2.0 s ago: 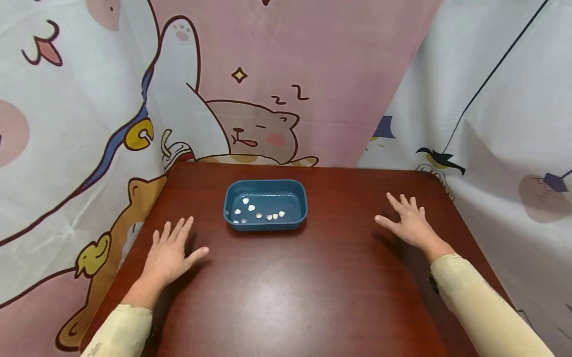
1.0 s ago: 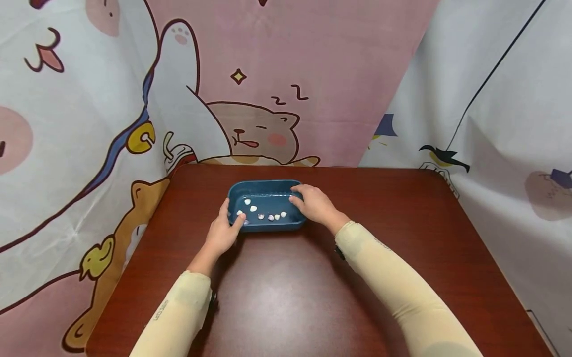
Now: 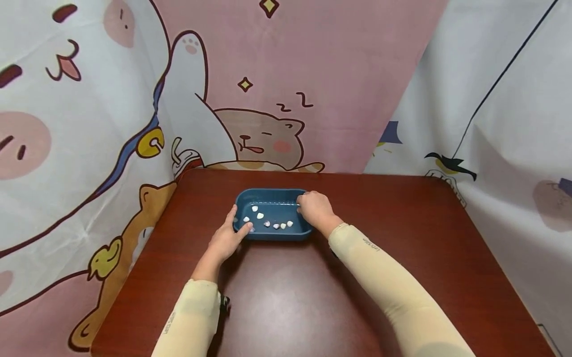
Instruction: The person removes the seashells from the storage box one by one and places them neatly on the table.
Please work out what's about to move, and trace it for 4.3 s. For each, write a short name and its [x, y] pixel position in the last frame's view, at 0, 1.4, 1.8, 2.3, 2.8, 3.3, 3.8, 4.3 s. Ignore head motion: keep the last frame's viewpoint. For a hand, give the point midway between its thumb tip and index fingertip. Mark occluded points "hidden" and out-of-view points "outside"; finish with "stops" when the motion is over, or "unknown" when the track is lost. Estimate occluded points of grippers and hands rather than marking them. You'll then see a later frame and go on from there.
right hand: [304, 207] [296, 227] stops

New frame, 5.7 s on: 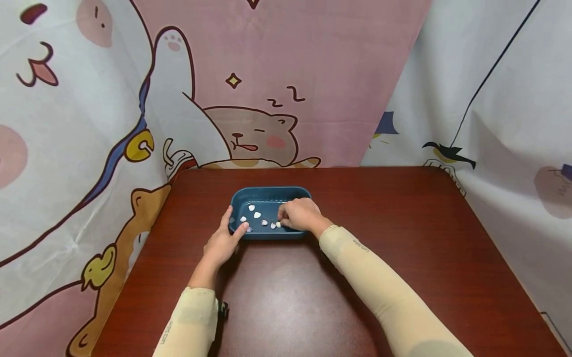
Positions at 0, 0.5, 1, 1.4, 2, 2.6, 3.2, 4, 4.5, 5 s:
small white seashell: [282, 221] [282, 200] hidden hidden hidden [343, 205] stops
right hand: [286, 222] [288, 199] [347, 201] [349, 207] [317, 197] [302, 185] [282, 221] stops

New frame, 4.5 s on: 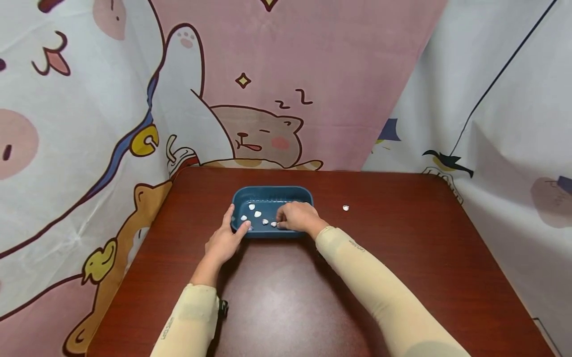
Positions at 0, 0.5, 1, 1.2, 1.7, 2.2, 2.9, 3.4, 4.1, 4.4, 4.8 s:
small white seashell: [278, 224] [280, 223] [280, 223] [280, 222] [278, 218] [278, 218] [278, 207] [309, 189] [318, 211] stops
right hand: [284, 226] [285, 224] [286, 223] [285, 224] [283, 220] [284, 219] [282, 207] [314, 191] [325, 211] stops

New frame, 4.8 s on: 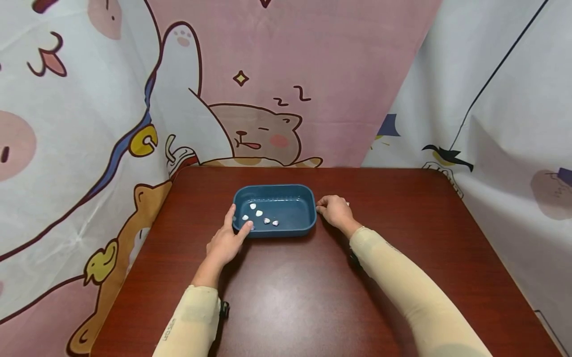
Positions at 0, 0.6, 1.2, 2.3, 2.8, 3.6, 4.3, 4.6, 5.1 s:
small white seashell: [317, 207] [318, 207] [337, 216] [344, 209] [346, 214] [348, 211] [348, 214] [344, 209] [343, 208]
right hand: [323, 207] [323, 206] [344, 216] [351, 209] [353, 218] [355, 214] [354, 214] [352, 210] [352, 209]

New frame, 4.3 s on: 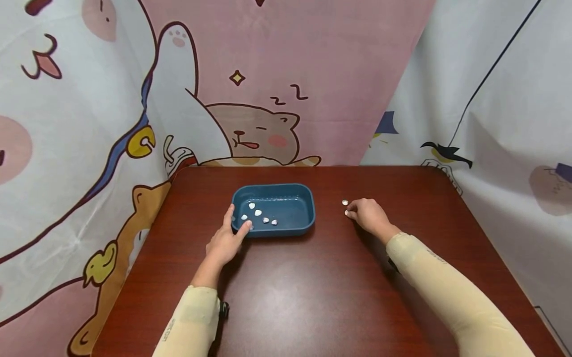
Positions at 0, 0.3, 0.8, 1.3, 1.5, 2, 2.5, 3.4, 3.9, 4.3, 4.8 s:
right hand: [353, 212] [350, 208] [350, 207] [350, 202] [333, 194] [277, 201] [286, 207] [282, 217] [283, 217] [284, 219] [266, 226]

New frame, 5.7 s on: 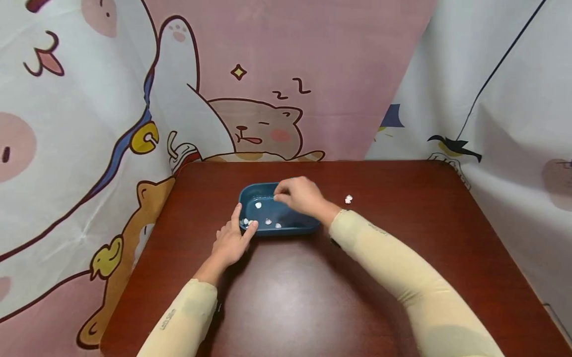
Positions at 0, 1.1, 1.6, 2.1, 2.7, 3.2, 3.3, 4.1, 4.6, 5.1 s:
small white and purple seashell: [275, 197] [348, 207] stops
small pinkish seashell: [268, 221] [268, 221] [268, 221] [268, 221] [265, 220] [265, 220] [265, 220] [347, 181] [349, 214] [348, 214]
right hand: [281, 197] [357, 209] [358, 209] [333, 192] [268, 218] [269, 223] [271, 223] [352, 184] [360, 218] [358, 218]

